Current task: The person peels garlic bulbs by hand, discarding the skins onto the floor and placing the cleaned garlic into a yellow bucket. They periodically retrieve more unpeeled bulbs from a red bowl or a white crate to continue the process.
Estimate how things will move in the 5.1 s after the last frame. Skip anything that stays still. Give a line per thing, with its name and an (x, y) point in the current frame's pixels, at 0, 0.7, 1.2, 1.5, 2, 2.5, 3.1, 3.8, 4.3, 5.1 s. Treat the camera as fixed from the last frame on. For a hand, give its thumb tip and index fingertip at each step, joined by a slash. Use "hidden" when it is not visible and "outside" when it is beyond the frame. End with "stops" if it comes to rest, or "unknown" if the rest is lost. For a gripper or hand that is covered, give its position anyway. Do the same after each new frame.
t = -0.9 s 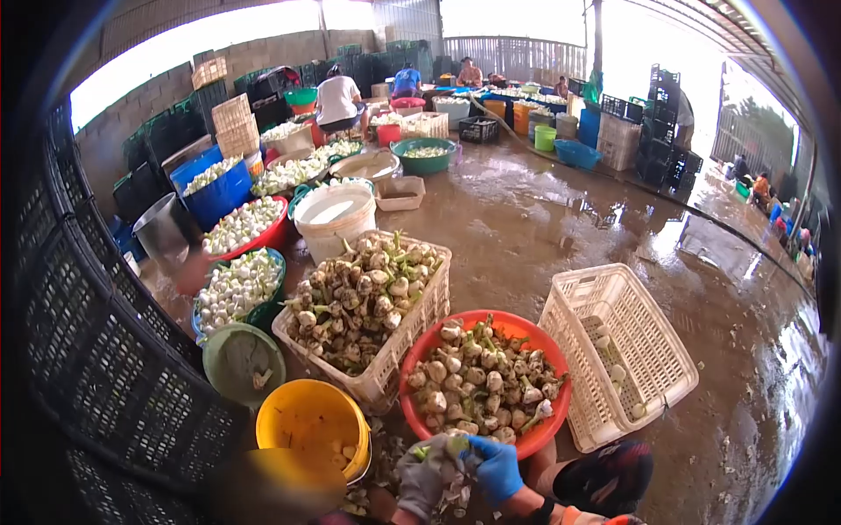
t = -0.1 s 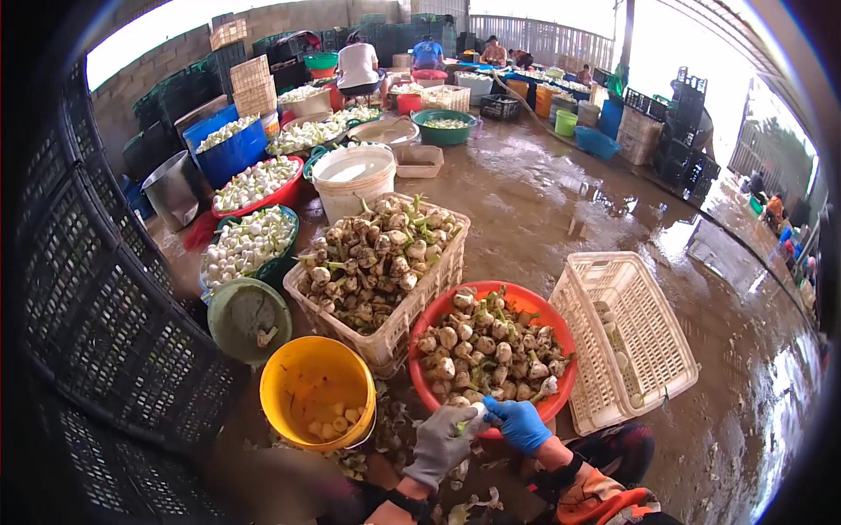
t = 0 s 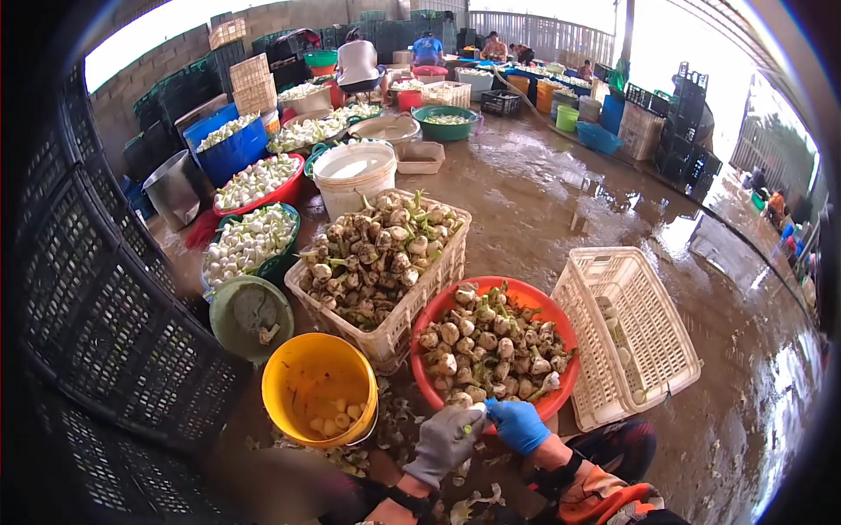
white garlic bulb: (474, 415) (463, 388) (487, 381) (576, 347) hidden hidden hidden hidden hidden hidden
white garlic bulb: hidden (445, 427) (441, 416) (549, 354) hidden hidden hidden hidden hidden hidden
garlic bulb with green stem: hidden hidden hidden hidden hidden hidden (457, 399) (473, 391) (445, 398) (417, 400)
small peeling knife: hidden (468, 478) hidden hidden hidden hidden hidden hidden hidden (489, 429)
left hand: (483, 423)/(478, 410) (450, 402)/(450, 392) (453, 399)/(448, 381) (556, 342)/(550, 328) (478, 413)/(485, 414) (459, 399)/(461, 394) (483, 404)/(459, 383) (450, 381)/(466, 386) (450, 396)/(444, 375) (408, 375)/(433, 366)
right hand: (487, 418)/(485, 409) (482, 469)/(482, 459) (494, 387)/(479, 367) (596, 345)/(574, 338) (483, 351)/(479, 339) (458, 369)/(461, 364) (467, 384)/(473, 364) (493, 386)/(491, 369) (485, 409)/(481, 398) (519, 404)/(502, 406)

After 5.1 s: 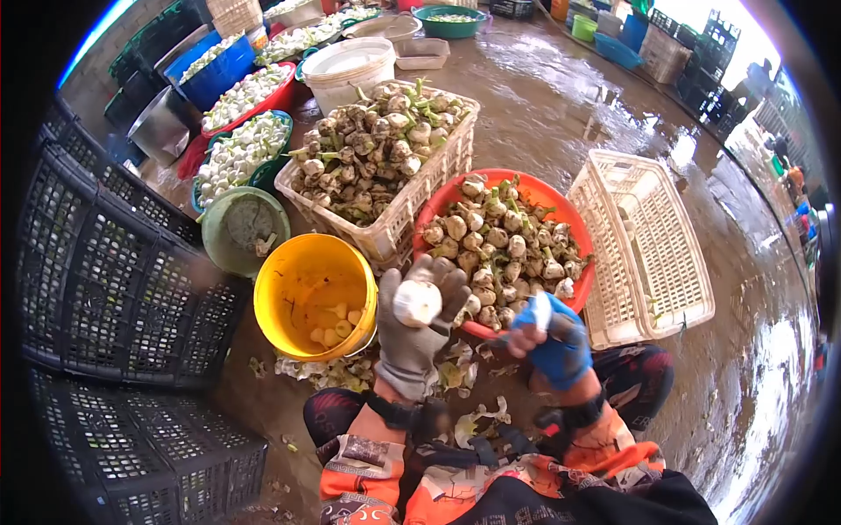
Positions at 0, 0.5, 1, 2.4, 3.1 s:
garlic bulb with green stem: (417, 303) (463, 306) (467, 308) hidden hidden
unpeeled garlic bulb: hidden hidden hidden (516, 248) (450, 302)
left hand: (405, 273)/(435, 261) (480, 297)/(478, 276) (468, 292)/(470, 296) (481, 296)/(484, 294) (476, 301)/(439, 277)
right hand: (537, 313)/(517, 313) (483, 312)/(478, 298) (490, 308)/(481, 310) (508, 248)/(518, 242) (465, 272)/(476, 255)

